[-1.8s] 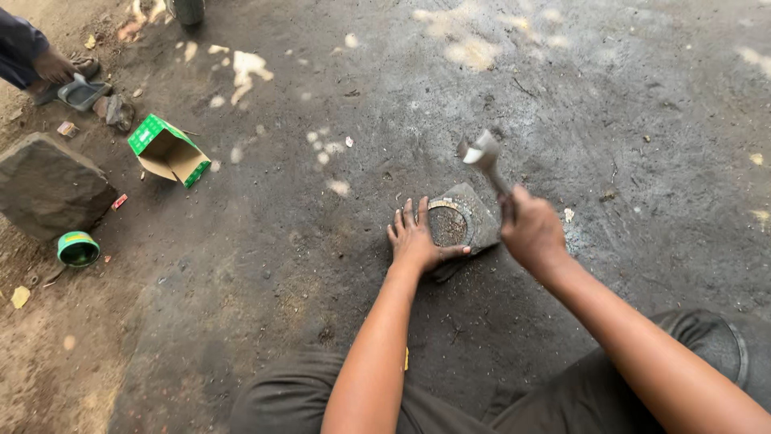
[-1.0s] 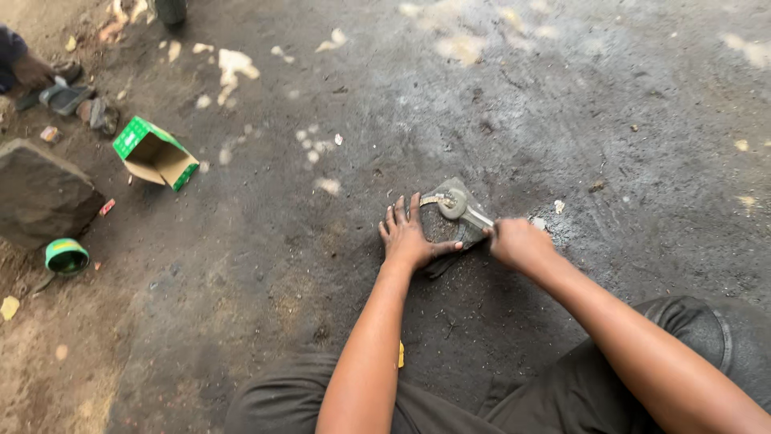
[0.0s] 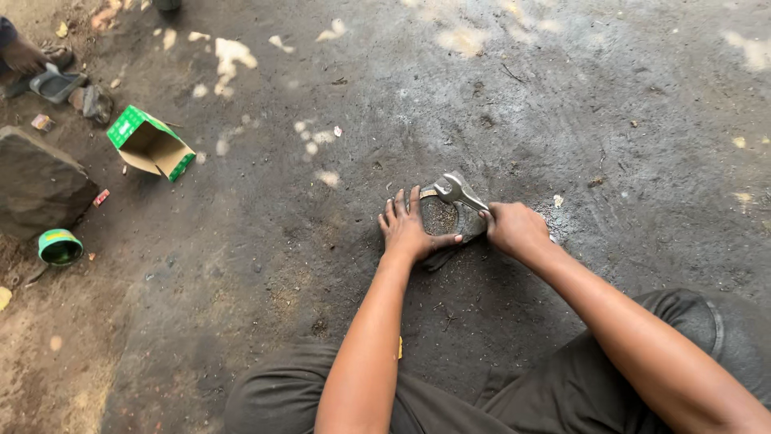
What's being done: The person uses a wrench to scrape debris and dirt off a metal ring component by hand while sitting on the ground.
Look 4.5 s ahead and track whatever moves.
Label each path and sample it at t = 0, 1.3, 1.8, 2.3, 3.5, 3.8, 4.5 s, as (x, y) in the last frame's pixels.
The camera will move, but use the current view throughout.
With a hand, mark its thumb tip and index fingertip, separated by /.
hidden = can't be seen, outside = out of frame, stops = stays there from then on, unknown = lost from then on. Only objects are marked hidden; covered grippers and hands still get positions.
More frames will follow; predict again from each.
silver open-ended wrench: (484, 212) (514, 189) (540, 263) (552, 245) (547, 199) (542, 202) (527, 177)
toothed metal ring: (438, 215) (434, 216) (437, 279) (437, 279) (440, 213) stops
left hand: (460, 243)/(412, 185) (464, 222)/(399, 178) (400, 267)/(325, 231) (469, 301)/(402, 229) (458, 231)/(425, 168) (463, 228)/(412, 181) (462, 249)/(421, 177)
right hand: (483, 209)/(497, 214) (508, 193)/(512, 205) (535, 265)/(529, 265) (556, 267)/(541, 248) (528, 202)/(543, 209) (517, 204)/(532, 205) (502, 188)/(527, 189)

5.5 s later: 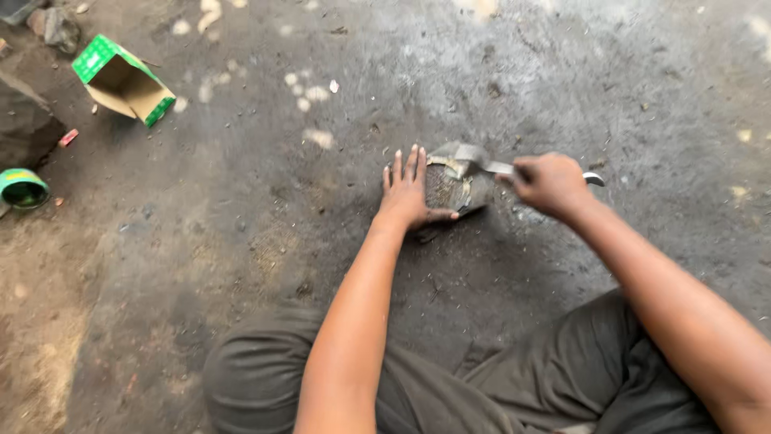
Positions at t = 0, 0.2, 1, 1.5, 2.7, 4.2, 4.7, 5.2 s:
silver open-ended wrench: (523, 171) (512, 191) (511, 176) (543, 154) (526, 175) (514, 182) (533, 160) (515, 183)
right hand: (499, 175)/(515, 180) (503, 194)/(516, 197) (496, 178)/(513, 181) (516, 149)/(530, 169) (500, 175)/(512, 181) (503, 183)/(523, 190) (507, 169)/(515, 174) (505, 179)/(513, 181)

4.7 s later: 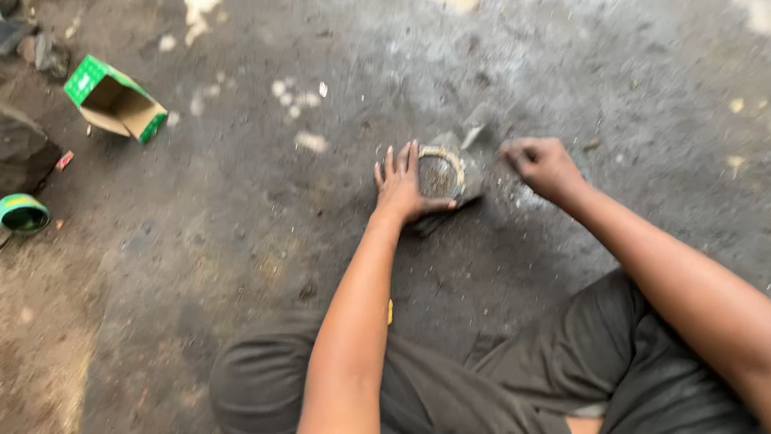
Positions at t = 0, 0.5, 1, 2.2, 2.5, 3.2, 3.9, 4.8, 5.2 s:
silver open-ended wrench: (518, 153) (503, 177) (517, 163) (529, 150) (507, 172) (507, 178) (488, 189) (514, 167) (507, 167)
left hand: (453, 210)/(409, 140) (447, 215)/(406, 143) (451, 216)/(407, 144) (450, 201)/(405, 141) (450, 207)/(405, 135) (435, 217)/(413, 146) (424, 207)/(395, 155) (430, 207)/(404, 158) (428, 208)/(402, 160)
right hand: (493, 164)/(502, 168) (493, 174)/(501, 175) (491, 149)/(507, 166) (513, 154)/(524, 165) (493, 179)/(505, 185) (494, 186)/(504, 183) (483, 197)/(489, 193) (486, 170)/(497, 170) (487, 179)/(501, 189)

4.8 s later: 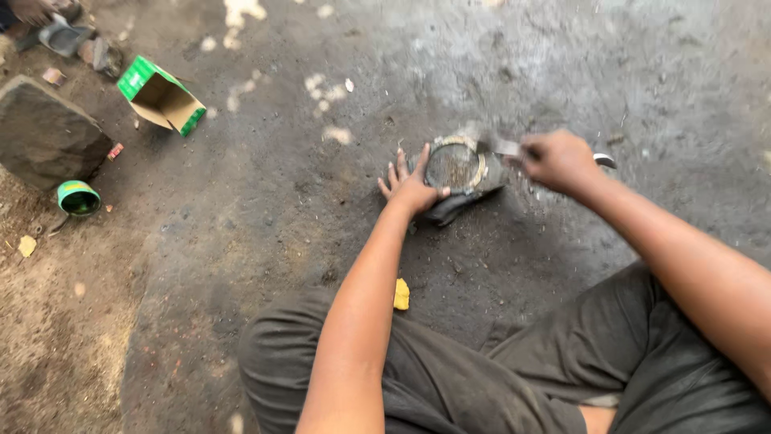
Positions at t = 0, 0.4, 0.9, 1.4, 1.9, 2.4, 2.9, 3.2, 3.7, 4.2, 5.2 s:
silver open-ended wrench: (537, 153) (530, 153) (513, 184) (532, 181) (526, 174) (543, 196) (515, 186) (521, 170) (524, 145) (529, 135) (531, 166)
toothed metal ring: (455, 165) (453, 168) (454, 166) (454, 168) (449, 166) (452, 163) (454, 165) (449, 161) (450, 158) (452, 157) (455, 146)
left hand: (451, 194)/(426, 145) (448, 194)/(424, 146) (449, 191)/(424, 144) (450, 198)/(426, 149) (452, 196)/(421, 151) (463, 190)/(419, 149) (457, 190)/(432, 123) (457, 194)/(442, 133) (467, 187)/(430, 127) (472, 191)/(424, 125) (466, 181)/(436, 117)
right hand: (508, 155)/(519, 156) (509, 164)/(523, 176) (501, 189)/(514, 189) (501, 187)/(521, 191) (505, 172)/(523, 179) (521, 196)/(536, 192) (509, 192)/(515, 193) (511, 174)/(522, 174) (517, 151)/(526, 159) (522, 140)/(535, 150) (520, 154)/(529, 166)

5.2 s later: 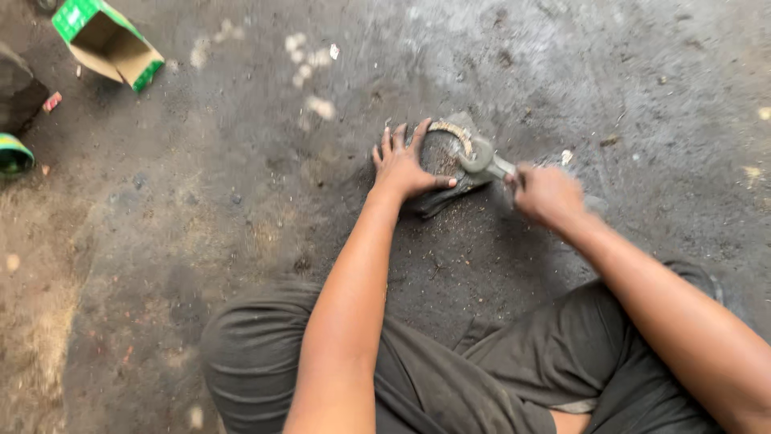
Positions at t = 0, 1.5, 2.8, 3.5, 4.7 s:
silver open-ended wrench: (520, 178) (516, 194) (498, 203) (491, 202) (503, 188)
toothed metal ring: (445, 152) (443, 167) (434, 172) (436, 171) (440, 168)
left hand: (454, 189)/(427, 119) (453, 204)/(430, 133) (446, 207)/(420, 132) (446, 207)/(422, 128) (453, 204)/(429, 127)
right hand: (511, 166)/(518, 178) (501, 178)/(507, 184) (489, 188)/(494, 195) (482, 204)/(497, 209) (495, 187)/(504, 192)

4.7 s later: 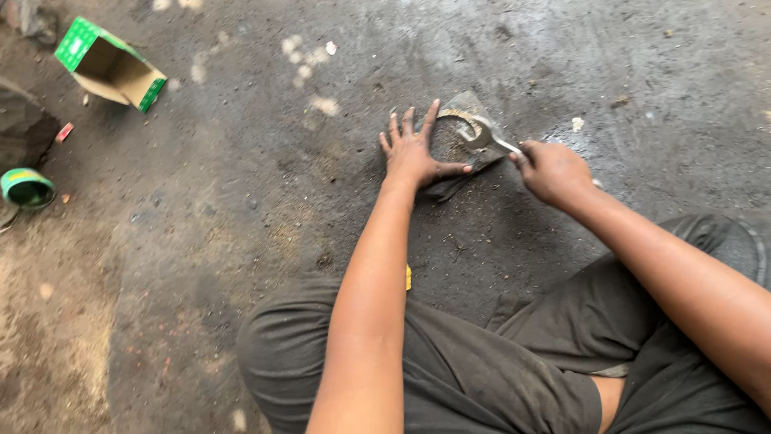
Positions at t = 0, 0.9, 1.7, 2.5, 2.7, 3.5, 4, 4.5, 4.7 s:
silver open-ended wrench: (522, 154) (525, 143) (509, 148) (522, 106) (503, 155) (513, 110) (506, 152) (526, 142) (511, 163)
left hand: (470, 177)/(436, 100) (469, 150)/(419, 98) (464, 164)/(415, 99) stops
right hand: (513, 154)/(523, 159) (519, 144)/(529, 151) (502, 149)/(514, 154) (510, 118)/(516, 137) (498, 157)/(511, 157) (506, 125)/(518, 137) (503, 150)/(512, 152) (510, 123)/(510, 141) (501, 162)/(515, 166)

